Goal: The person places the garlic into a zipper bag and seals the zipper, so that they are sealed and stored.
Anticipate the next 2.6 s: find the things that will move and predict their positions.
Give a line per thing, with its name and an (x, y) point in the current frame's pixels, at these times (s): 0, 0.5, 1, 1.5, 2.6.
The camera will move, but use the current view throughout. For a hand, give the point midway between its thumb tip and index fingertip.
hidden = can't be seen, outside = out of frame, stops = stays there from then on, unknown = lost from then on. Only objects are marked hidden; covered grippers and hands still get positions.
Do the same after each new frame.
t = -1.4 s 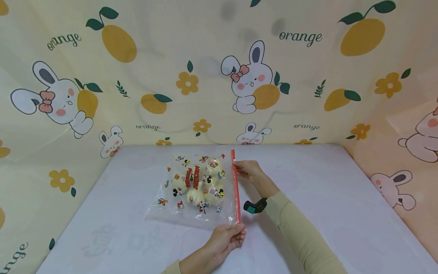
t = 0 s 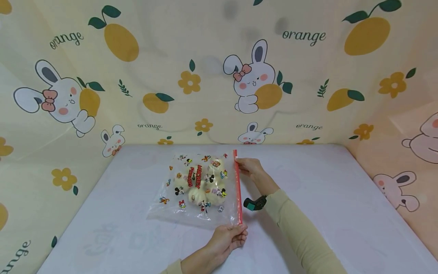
left hand: (251, 227) (251, 227) (252, 228) (252, 229) (262, 229)

